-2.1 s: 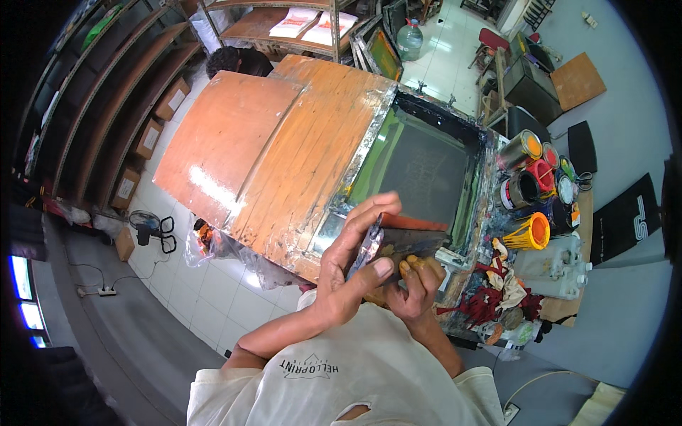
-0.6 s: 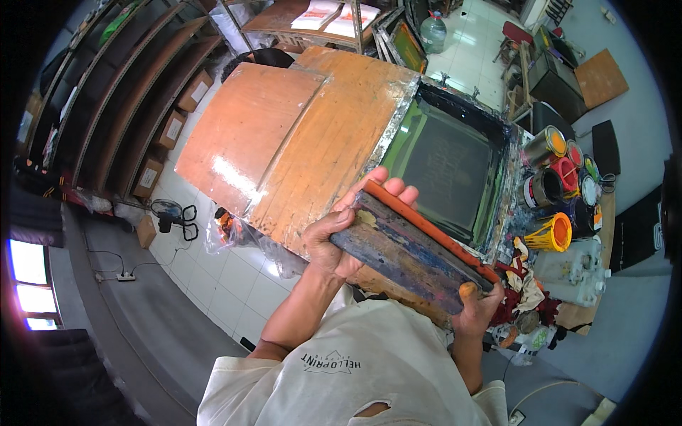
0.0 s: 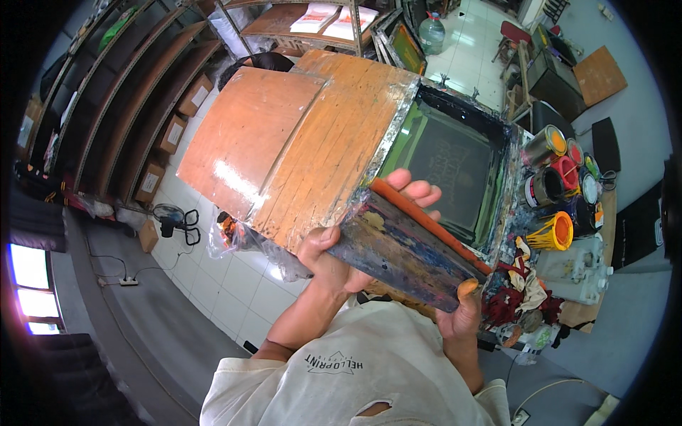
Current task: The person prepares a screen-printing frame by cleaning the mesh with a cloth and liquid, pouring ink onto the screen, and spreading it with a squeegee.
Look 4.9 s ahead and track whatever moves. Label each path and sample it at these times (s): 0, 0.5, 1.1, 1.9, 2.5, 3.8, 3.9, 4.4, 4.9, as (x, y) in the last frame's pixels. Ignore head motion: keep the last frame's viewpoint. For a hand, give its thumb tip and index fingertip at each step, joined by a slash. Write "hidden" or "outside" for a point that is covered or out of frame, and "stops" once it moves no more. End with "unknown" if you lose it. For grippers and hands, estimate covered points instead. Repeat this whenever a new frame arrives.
wooden squeegee with orange blade: (407, 249) (423, 277) (420, 229) (401, 215) (387, 212) (384, 189) (385, 189) (384, 192) (376, 193)
left hand: (333, 234)/(404, 173) (397, 300)/(442, 244) (349, 176)/(372, 165) (328, 173)/(359, 167) (278, 174)/(351, 133) (342, 162)/(380, 159) (342, 162)/(380, 159) (340, 164)/(380, 158) (329, 174)/(387, 155)
right hand: (465, 287)/(466, 252) (474, 283)/(448, 237) (453, 277)/(462, 252) (432, 242)/(432, 212) (434, 252)/(432, 223) (400, 216)/(411, 186) (400, 216)/(410, 187) (406, 216)/(411, 191) (418, 226)/(414, 198)

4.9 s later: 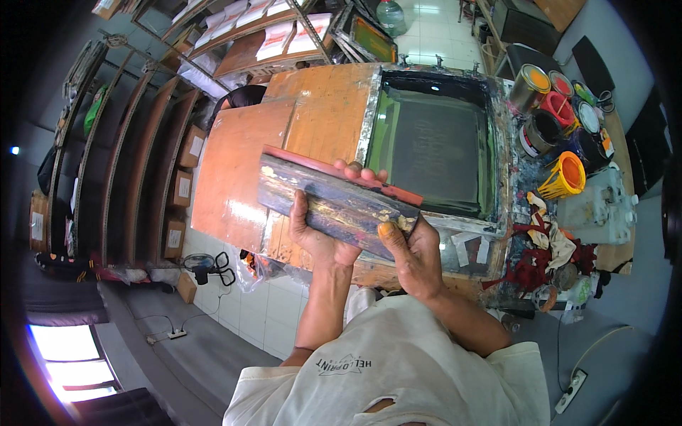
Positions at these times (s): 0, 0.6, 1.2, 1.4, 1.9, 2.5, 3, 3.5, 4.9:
wooden squeegee with orange blade: (337, 202) (394, 201) (433, 145) (448, 103) (433, 84) (432, 86) (429, 102) (441, 84) (446, 107)
left hand: (289, 199)/(337, 163) (344, 191)/(351, 180) (353, 186)/(361, 183) (315, 202)/(306, 200) (323, 209)/(305, 209) stops
right hand: (386, 222)/(382, 194) (444, 205)/(448, 189) (454, 163)/(441, 142) (461, 115)/(450, 97) (438, 92)/(430, 82) (435, 94)/(427, 83) (435, 107)/(424, 95) (441, 93)/(433, 84) (447, 114)/(439, 100)

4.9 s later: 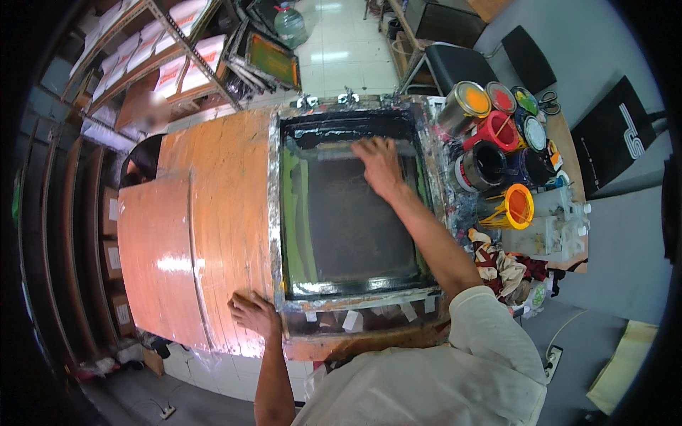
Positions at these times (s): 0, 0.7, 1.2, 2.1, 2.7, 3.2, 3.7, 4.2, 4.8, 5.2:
wooden squeegee with orange blade: (364, 149) (346, 130) (342, 127) (355, 125) (371, 143) (370, 124) (362, 137) (353, 123) (364, 136) (337, 125)
right hand: (366, 158)/(355, 143) (350, 136)/(339, 124) (347, 137)/(335, 124) (359, 130)/(347, 121) (377, 157)/(363, 140) (368, 132)/(359, 120) (365, 147)/(353, 133) (351, 133)/(343, 121) (364, 150)/(351, 135) (338, 136)/(326, 122)

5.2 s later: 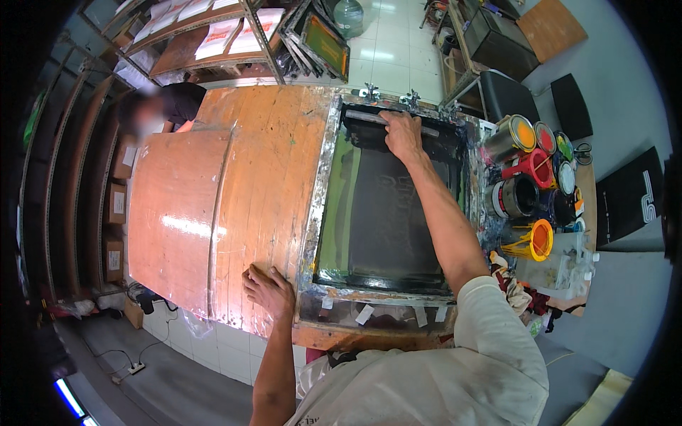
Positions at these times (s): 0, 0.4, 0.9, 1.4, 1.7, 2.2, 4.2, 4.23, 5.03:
wooden squeegee with orange blade: (391, 122) (392, 127) (416, 132) (414, 149) (414, 141) (400, 126) (409, 149) (409, 142) (401, 114)
right hand: (390, 133)/(381, 117) (393, 135)/(385, 121) (417, 140)/(410, 124) (416, 161)/(408, 142) (419, 149)/(409, 133) (402, 133)/(394, 119) (412, 157)/(404, 140) (411, 152)/(404, 135) (439, 155)/(451, 138)

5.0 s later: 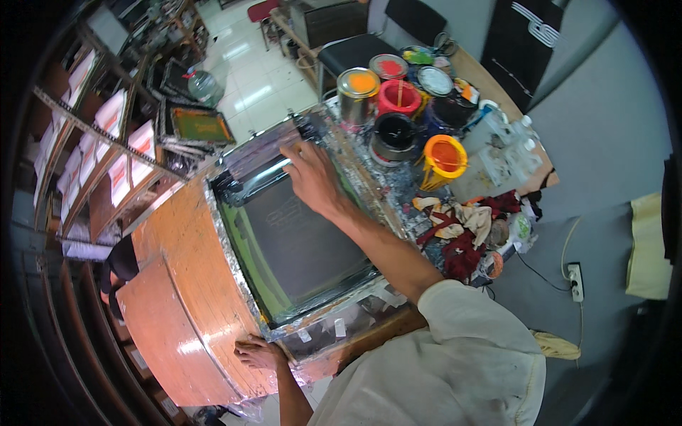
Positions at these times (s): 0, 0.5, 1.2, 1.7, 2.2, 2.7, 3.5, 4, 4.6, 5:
black cloth rag: hidden hidden (453, 99) (470, 87) (461, 98) (461, 121) (513, 80) (252, 397) (231, 378) (233, 387)
left hand: (249, 333)/(236, 341) (246, 330)/(235, 338) (247, 330)/(234, 339) (247, 330)/(235, 338) (247, 331)/(235, 339) (249, 331)/(235, 339) (251, 329)/(237, 335) (292, 398)/(288, 396) (363, 425)/(368, 423) (258, 416)/(252, 413)
right hand: (294, 167)/(290, 148) (459, 107)/(459, 102) (457, 92)/(457, 88) (480, 84)/(473, 78) (456, 113)/(455, 98) (455, 116)/(454, 104) (500, 67)/(496, 63) (251, 408)/(242, 402) (236, 387)/(233, 382) (234, 391)/(223, 388)

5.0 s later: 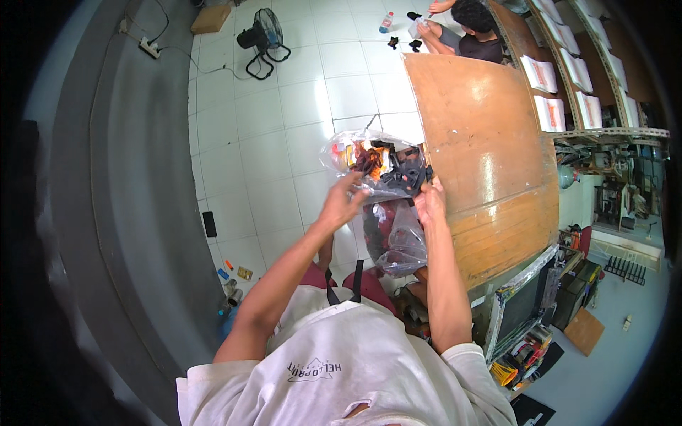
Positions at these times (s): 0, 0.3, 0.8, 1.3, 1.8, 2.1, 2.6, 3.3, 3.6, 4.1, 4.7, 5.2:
black cloth rag: (413, 176) (412, 191) (462, 250) (483, 323) (483, 363) (483, 362) (483, 362) (483, 362) (483, 362) hidden hidden hidden
orange-stained white scrap: (519, 384) (519, 384) (519, 384) (519, 384) (519, 384) (519, 384) (510, 382) (512, 381) (512, 384) (544, 381) (403, 216) (400, 173)
left hand: (366, 193)/(359, 176) (408, 197)/(403, 191) (439, 241)/(438, 220) (483, 323)/(497, 310) (471, 270)/(474, 252) (463, 272)/(467, 255) (462, 274)/(461, 255) (462, 275)/(461, 256) (463, 276)/(461, 258) (461, 283)/(467, 269) (272, 260)/(261, 255) (256, 259)/(251, 263)
right hand: (417, 182)/(421, 164) (422, 197)/(424, 180) (465, 251)/(472, 239) (489, 332)/(497, 322) (481, 374)/(484, 373) (513, 393)/(520, 392) (504, 386)/(512, 381) (505, 384)/(512, 381) (506, 384)/(511, 383) (539, 378)/(545, 373) (398, 218)/(397, 211) (416, 219)/(414, 212)

